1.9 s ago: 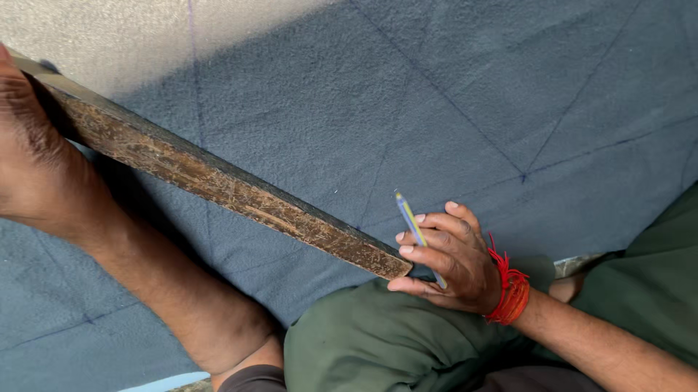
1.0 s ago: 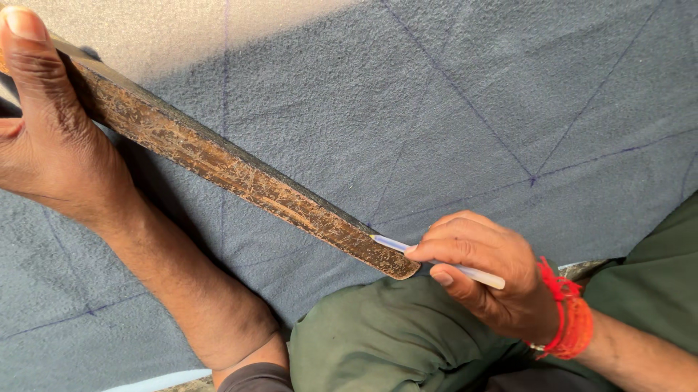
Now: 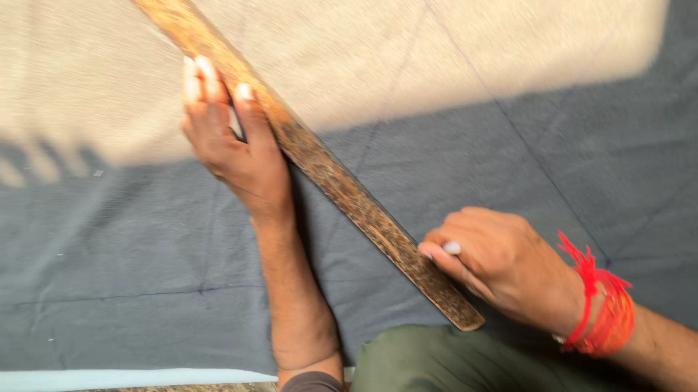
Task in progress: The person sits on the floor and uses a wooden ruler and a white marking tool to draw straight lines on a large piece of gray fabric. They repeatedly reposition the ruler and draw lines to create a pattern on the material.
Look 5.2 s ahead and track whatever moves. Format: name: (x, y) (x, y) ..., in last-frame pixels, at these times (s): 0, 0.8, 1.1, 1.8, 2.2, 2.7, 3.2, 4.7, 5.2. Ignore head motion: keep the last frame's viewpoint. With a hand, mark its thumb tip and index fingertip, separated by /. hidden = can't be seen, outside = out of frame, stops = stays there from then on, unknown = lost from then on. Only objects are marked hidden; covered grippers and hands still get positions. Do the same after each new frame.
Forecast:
long wooden ruler: (294, 139) (282, 119) (283, 119) (295, 132) (302, 137) (315, 140) (349, 179) outside outside
white marking pen: (450, 248) hidden hidden hidden (472, 274) (485, 294) outside outside outside
left hand: (243, 94)/(207, 62) (264, 92)/(221, 61) (265, 95)/(223, 62) (261, 90)/(219, 56) (258, 84)/(221, 53) (245, 48)/(208, 20) (367, 146)/(297, 138) (333, 205)/(288, 181) (298, 277)/(246, 269)

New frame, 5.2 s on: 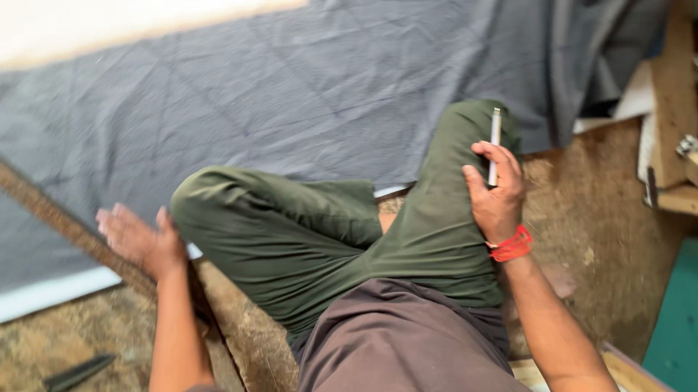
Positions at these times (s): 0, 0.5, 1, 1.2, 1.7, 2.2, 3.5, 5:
long wooden ruler: (76, 231) (76, 231) (52, 210) (51, 205) (270, 148) (333, 123) (357, 140) (358, 140)
white marking pen: (494, 146) (502, 158) (507, 157) (508, 156) (404, 149) (370, 149) (398, 140) (394, 148)
left hand: (166, 205)/(115, 203) (104, 251)/(60, 243) (107, 239)/(67, 236) (107, 227)/(74, 220) (234, 88)/(201, 65) (312, 59)/(285, 43) (366, 216)/(357, 213) (388, 235)/(367, 202)
right hand: (468, 168)/(481, 146) (491, 170)/(491, 159) (479, 172)/(486, 159) (480, 171)/(485, 161) (372, 188)/(381, 165) (337, 191)/(352, 173) (373, 171)/(379, 149) (371, 180)/(375, 157)

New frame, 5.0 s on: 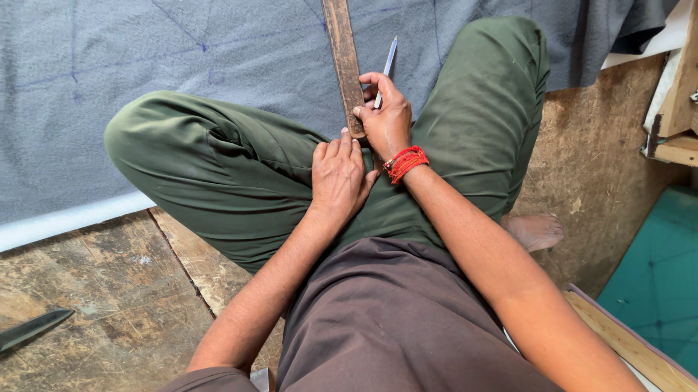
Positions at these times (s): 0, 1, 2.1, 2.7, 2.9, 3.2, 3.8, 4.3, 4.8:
long wooden ruler: (344, 57) outside (347, 72) (348, 87) (348, 94) (348, 89) (349, 80) stops
white marking pen: (386, 72) (377, 55) (382, 60) (380, 64) (379, 70) (379, 64) (362, 131) (305, 98) (327, 94)
left hand: (373, 175)/(352, 137) (374, 165)/(354, 128) (374, 171)/(356, 133) (373, 180)/(355, 151) (373, 180)/(353, 149) (371, 179)/(352, 147) (349, 132)/(348, 108) (319, 96)/(325, 101) (338, 94)/(341, 105)
right hand: (357, 110)/(363, 81) (356, 108)/(358, 69) (358, 112)/(358, 76) (356, 111)/(357, 77) (354, 111)/(357, 77) (353, 111)/(356, 75) (342, 134)/(349, 142) (376, 42)/(374, 36) (357, 48)/(345, 37)

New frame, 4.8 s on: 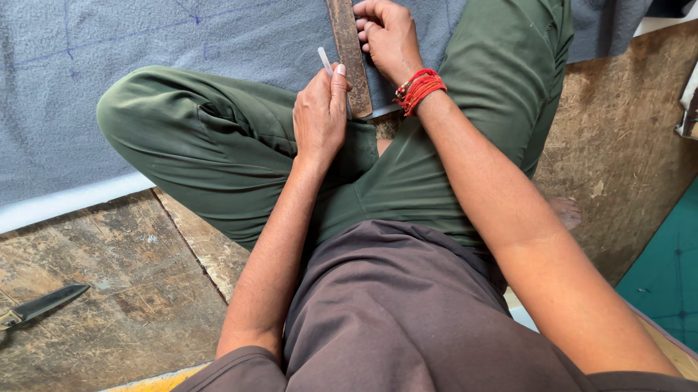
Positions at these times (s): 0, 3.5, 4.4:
long wooden ruler: (348, 52) (350, 53) outside
white marking pen: (328, 68) (337, 109) (213, 35)
left hand: (339, 67)/(344, 79) (330, 137)/(337, 122) (247, 75)/(239, 48)
right hand: (362, 17)/(349, 4) outside (330, 22)/outside

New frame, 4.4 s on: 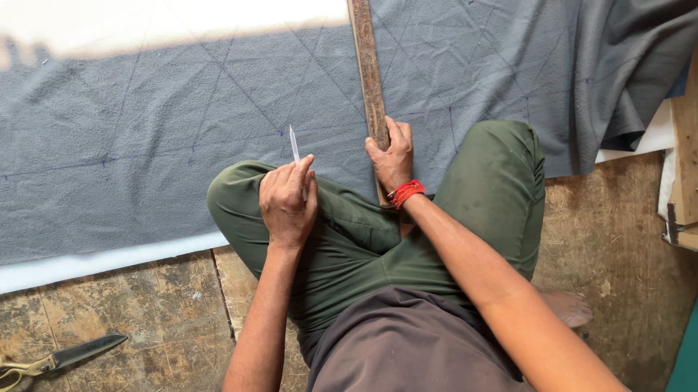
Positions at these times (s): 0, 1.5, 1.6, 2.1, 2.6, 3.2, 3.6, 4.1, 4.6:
long wooden ruler: (369, 71) (327, 67) (327, 66) (331, 87) (329, 78) (334, 100) (333, 103) (334, 101) (327, 73)
right hand: (368, 142)/(385, 117) (325, 137)/(344, 107) (325, 136)/(345, 105) (326, 135)/(345, 105) (325, 132)/(344, 102) (326, 130)/(344, 105) (325, 131)/(343, 106) (327, 131)/(345, 105) (324, 132)/(341, 99)

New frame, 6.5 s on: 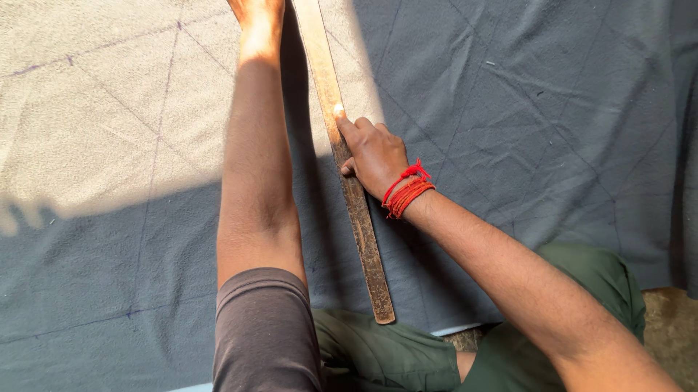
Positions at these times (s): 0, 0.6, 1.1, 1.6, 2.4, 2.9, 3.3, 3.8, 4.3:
long wooden ruler: (337, 131) (340, 140) (342, 143) (351, 170) (382, 223) (373, 185) (394, 172) (349, 236) (352, 271)
white marking pen: hidden hidden hidden (141, 380) (159, 360) (171, 350) (172, 354) (161, 358) (163, 355)
right hand: (343, 167)/(340, 115) (341, 166)/(340, 113) (342, 161)/(340, 105) (350, 243)/(380, 201) (368, 225)/(385, 196) (367, 225)/(390, 189) (392, 210)/(404, 187) (335, 242)/(356, 218) (337, 245)/(364, 247)

